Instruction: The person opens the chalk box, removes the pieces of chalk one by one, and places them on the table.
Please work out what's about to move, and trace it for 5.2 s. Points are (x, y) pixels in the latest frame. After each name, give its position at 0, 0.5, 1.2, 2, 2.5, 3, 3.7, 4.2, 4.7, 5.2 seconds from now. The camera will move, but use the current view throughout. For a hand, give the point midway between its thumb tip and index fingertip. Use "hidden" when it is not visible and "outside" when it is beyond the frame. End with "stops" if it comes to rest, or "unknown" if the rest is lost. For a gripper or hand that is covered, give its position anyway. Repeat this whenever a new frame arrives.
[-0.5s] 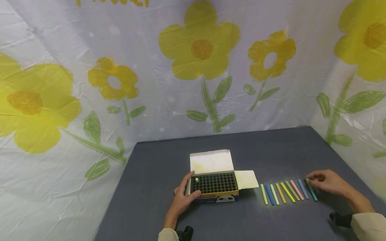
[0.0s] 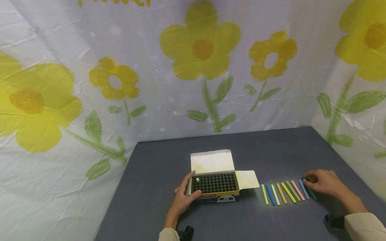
right hand: (298, 181) (299, 178) (265, 166) (231, 169) (210, 174) (200, 177) (195, 178) (194, 179) (194, 178) (192, 176)

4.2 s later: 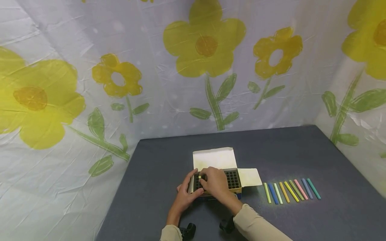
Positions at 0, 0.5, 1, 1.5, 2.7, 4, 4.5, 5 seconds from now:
pale yellow chalk stick: (200, 177) (200, 176) (199, 175) (204, 172) (253, 177) (306, 182) (319, 185) (320, 187)
right hand: (196, 177) (196, 176) (194, 174) (200, 166) (248, 167) (299, 172) (311, 174) (308, 179)

